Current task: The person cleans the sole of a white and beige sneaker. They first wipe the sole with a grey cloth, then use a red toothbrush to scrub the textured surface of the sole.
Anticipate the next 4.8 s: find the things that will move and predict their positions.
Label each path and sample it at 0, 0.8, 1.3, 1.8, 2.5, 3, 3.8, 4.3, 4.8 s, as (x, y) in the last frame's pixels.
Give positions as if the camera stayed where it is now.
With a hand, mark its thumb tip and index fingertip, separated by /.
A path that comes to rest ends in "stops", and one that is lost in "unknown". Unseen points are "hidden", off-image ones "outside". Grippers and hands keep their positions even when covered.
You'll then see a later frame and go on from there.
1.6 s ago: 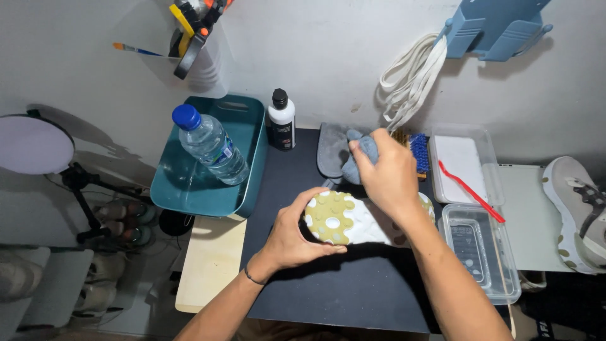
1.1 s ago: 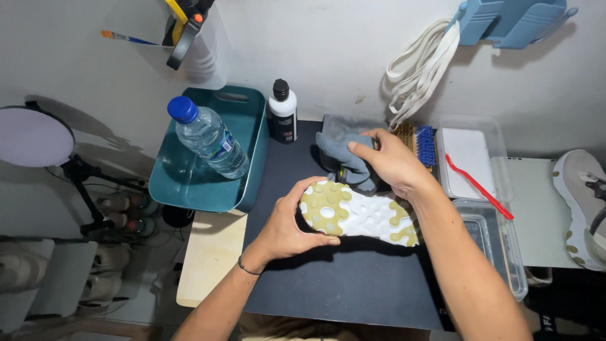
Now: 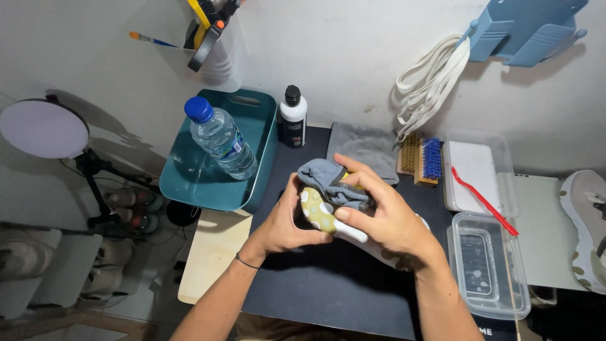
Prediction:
white and beige sneaker: (358, 231) (349, 234) (342, 235) (342, 236) (347, 236) (350, 242) (352, 237) (355, 243) (359, 243)
grey and yellow cloth: (333, 183) (372, 170) (380, 184) (357, 182) (389, 168) (363, 179) (384, 165) (356, 174) (381, 156)
left hand: (331, 242)/(320, 178) (346, 167)/(361, 144) (331, 172)/(355, 154) (324, 165)/(332, 145) (323, 164)/(334, 153) (323, 169)/(335, 175) (332, 172)/(337, 176) (330, 179)/(337, 184) (342, 177)/(347, 178)
right hand: (337, 215)/(339, 193) (374, 156)/(376, 166) (395, 155)/(391, 168) (352, 162)/(349, 160) (394, 157)/(408, 152) (358, 166)/(360, 173) (385, 158)/(389, 156) (344, 162)/(349, 172) (373, 143)/(377, 139)

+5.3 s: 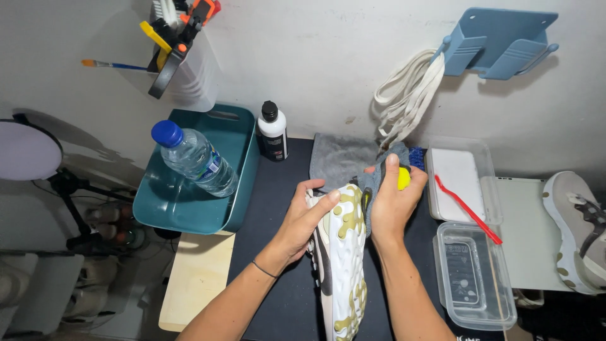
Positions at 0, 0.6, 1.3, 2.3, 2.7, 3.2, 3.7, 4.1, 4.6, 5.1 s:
white and beige sneaker: (339, 262) (326, 256) (324, 257) (320, 256) (320, 256) (322, 255) (325, 253) (326, 256) stops
grey and yellow cloth: (391, 174) (346, 194) (366, 187) (343, 211) (354, 201) (345, 203) (337, 193) (334, 197) (330, 201) (343, 195)
left hand: (346, 196)/(329, 182) (313, 175)/(320, 174) (312, 175)/(326, 176) (304, 176)/(320, 181) (307, 173)/(326, 181) (310, 175)/(321, 186) (310, 174)/(317, 182) (309, 176)/(311, 184) stops
right hand: (392, 156)/(397, 167) (341, 181)/(349, 199) (362, 175)/(361, 187) (342, 197)/(337, 202) (365, 190)/(352, 174) (333, 195)/(332, 196) (324, 182)/(325, 177) (316, 191)/(314, 191) (317, 217)/(316, 219) (323, 174)/(323, 179)

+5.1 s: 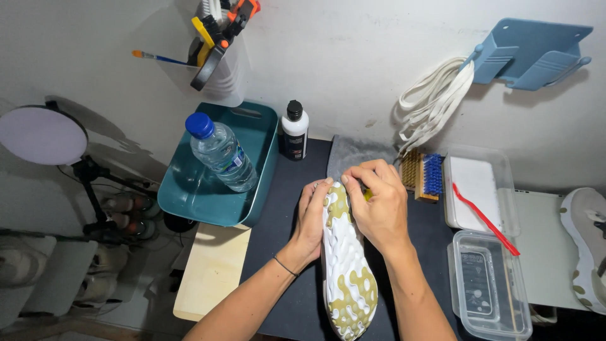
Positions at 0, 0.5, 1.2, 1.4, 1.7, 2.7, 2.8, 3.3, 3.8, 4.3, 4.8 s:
grey and yellow cloth: (365, 196) (379, 205) (374, 220) (382, 216) (377, 208) (380, 202) (381, 205) (377, 215) (383, 226) (374, 220) (388, 220)
left hand: (332, 177)/(331, 181) (331, 179)/(331, 181) (328, 179)/(331, 180) (329, 175)/(332, 176) (334, 180)/(330, 175) (331, 184)/(334, 178) (331, 186)/(334, 178) (330, 187)/(331, 177) (331, 185)/(329, 177) (319, 181)/(328, 174) (320, 183)/(330, 172)
right hand: (347, 174)/(347, 179) (362, 189)/(361, 186) (355, 219)/(352, 220) (358, 214)/(359, 207) (360, 195)/(359, 191) (366, 182)/(365, 183) (367, 186)/(366, 187) (366, 199)/(369, 205) (363, 216)/(366, 217) (366, 196)/(365, 198) (380, 198)/(381, 198)

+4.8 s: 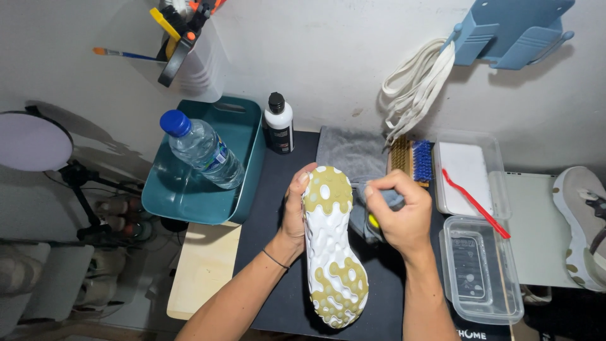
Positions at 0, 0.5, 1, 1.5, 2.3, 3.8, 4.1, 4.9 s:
grey and yellow cloth: (375, 209) (365, 201) (364, 211) (366, 218) (382, 200) (365, 202) (374, 192) (413, 215)
right hand: (367, 188)/(367, 188) (357, 177)/(357, 194) (349, 196)/(349, 195) (349, 215)/(345, 213) (326, 203)/(322, 205) (356, 173)/(351, 182) (365, 170)/(367, 163) (347, 197)/(345, 192)

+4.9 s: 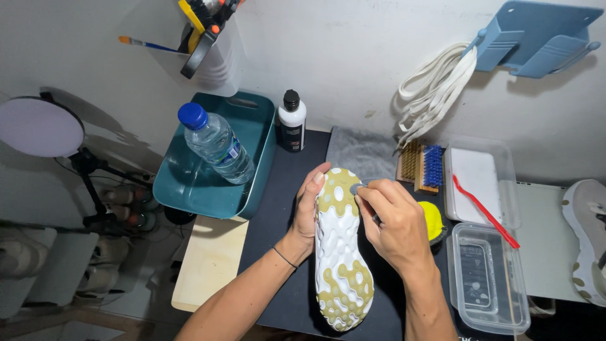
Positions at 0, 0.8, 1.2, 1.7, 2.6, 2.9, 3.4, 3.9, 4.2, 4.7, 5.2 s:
white and beige sneaker: (341, 248) (332, 239) (329, 238) (326, 239) (328, 235) (326, 232) (330, 223) (357, 230) (366, 233) (368, 234) (359, 228)
grey and yellow cloth: (424, 220) (372, 191) (374, 189) (377, 190) (367, 174) stops
left hand: (322, 175)/(331, 164) (306, 166)/(321, 155) (299, 164)/(319, 153) (295, 164)/(321, 154) (291, 165)/(312, 149) (287, 164)/(309, 148) (286, 168)/(306, 158) (311, 174)/(333, 177) (341, 236)/(348, 208) (349, 271)/(344, 212) (345, 265)/(333, 193)
right hand: (358, 198)/(356, 194) (375, 173)/(384, 164) (394, 182)/(390, 165) (380, 189)/(387, 181) (360, 189)/(372, 171) (369, 190)/(388, 166) (323, 280)/(355, 222) (387, 273)/(377, 219) (399, 261)/(373, 220) (387, 256)/(376, 213) (368, 258)/(372, 213)

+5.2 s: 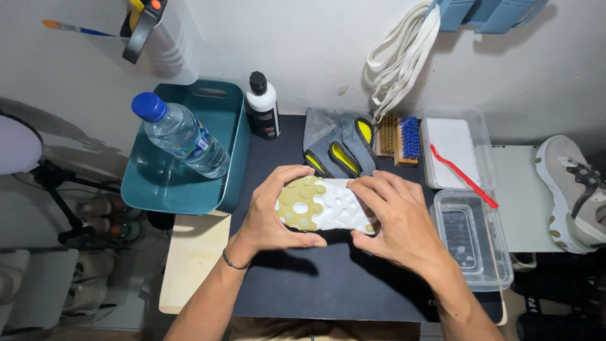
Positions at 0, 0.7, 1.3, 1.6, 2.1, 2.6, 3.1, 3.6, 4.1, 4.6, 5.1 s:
white and beige sneaker: (339, 205) (362, 210) (365, 210) stops
red toothbrush: (464, 176) (459, 169) (463, 180) (471, 175) (462, 187) (473, 180) (476, 184) (467, 192) (466, 192) (475, 187) (496, 222)
left hand: (328, 243)/(308, 172) (343, 242)/(320, 184) (347, 243)/(323, 186) (347, 243)/(324, 187) stops
right hand: (353, 234)/(352, 189) (461, 172)/(466, 166) (458, 176)/(455, 168) (470, 176)/(467, 166) (461, 184)/(456, 178) (473, 181)/(473, 176) (480, 191)/(478, 188) (471, 201)/(471, 196) (472, 202)/(470, 194) (478, 198)/(480, 187) (503, 238)/(498, 222)

